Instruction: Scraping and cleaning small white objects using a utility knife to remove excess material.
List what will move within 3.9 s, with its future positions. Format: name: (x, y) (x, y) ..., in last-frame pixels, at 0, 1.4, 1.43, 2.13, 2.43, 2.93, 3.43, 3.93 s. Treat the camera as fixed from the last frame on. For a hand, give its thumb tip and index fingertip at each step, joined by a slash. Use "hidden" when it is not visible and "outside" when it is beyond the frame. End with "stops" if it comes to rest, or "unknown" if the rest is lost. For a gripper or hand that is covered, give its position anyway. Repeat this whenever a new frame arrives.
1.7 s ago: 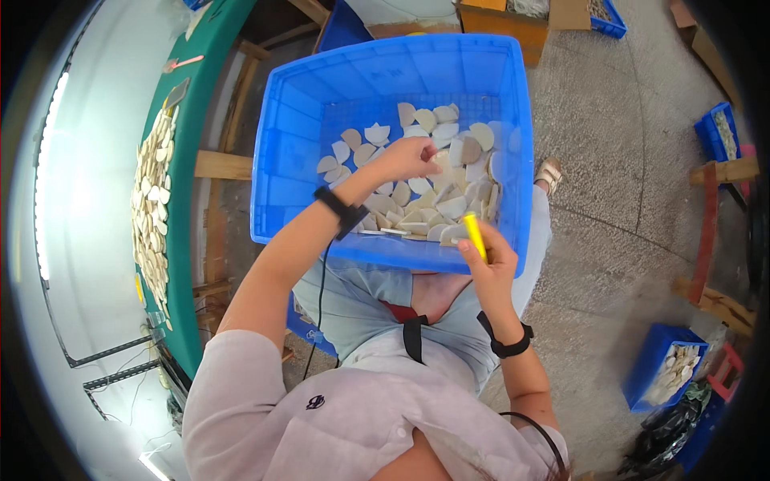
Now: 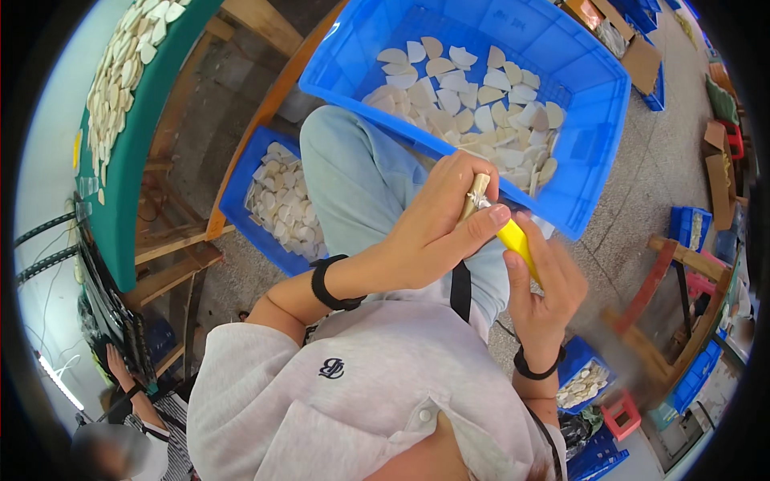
yellow utility knife: (513, 236) (500, 226) (501, 226) (499, 226) (502, 214) (499, 225) (548, 209) (526, 218)
off-white half-round piece: (474, 198) (456, 200) (456, 199) (454, 201) (453, 191) (454, 196) (449, 199) (447, 197)
left hand: (500, 215)/(490, 198) (494, 207)/(469, 198) (494, 205)/(469, 198) (488, 201)/(469, 207) (492, 199)/(469, 200) (490, 198)/(469, 205) (448, 148)/(469, 204) (446, 143)/(463, 195)
right hand: (506, 252)/(525, 217) (493, 245)/(511, 211) (493, 243)/(512, 209) (492, 247)/(511, 211) (493, 237)/(516, 202) (495, 247)/(512, 214) (538, 224)/(556, 200) (526, 234)/(537, 207)

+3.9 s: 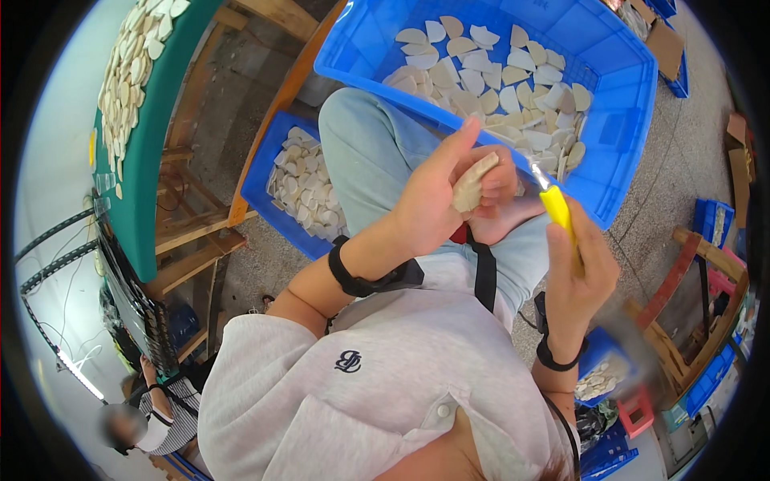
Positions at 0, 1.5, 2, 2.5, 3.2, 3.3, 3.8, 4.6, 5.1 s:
yellow utility knife: (556, 207) (541, 230) (534, 227) (536, 231) (572, 213) (567, 213) (527, 229) (524, 216) (562, 208)
off-white half-round piece: (473, 183) (497, 182) (493, 188) (490, 198) (492, 184) (468, 200) (483, 183) (478, 182) (469, 193)
left hand: (471, 125)/(489, 181) (516, 207)/(507, 174) (513, 203)/(496, 178) (512, 210)/(492, 187) (504, 183)/(494, 203) (485, 163)/(490, 204) (509, 215)/(508, 187) (505, 192)/(497, 188) (456, 126)/(490, 193)
right hand: (555, 224)/(567, 196) (529, 248)/(550, 213) (527, 249)/(551, 213) (528, 251)/(553, 213) (567, 231)/(581, 206) (558, 230)/(580, 203) (519, 251)/(539, 212) (518, 239)/(539, 204) (556, 227)/(573, 201)

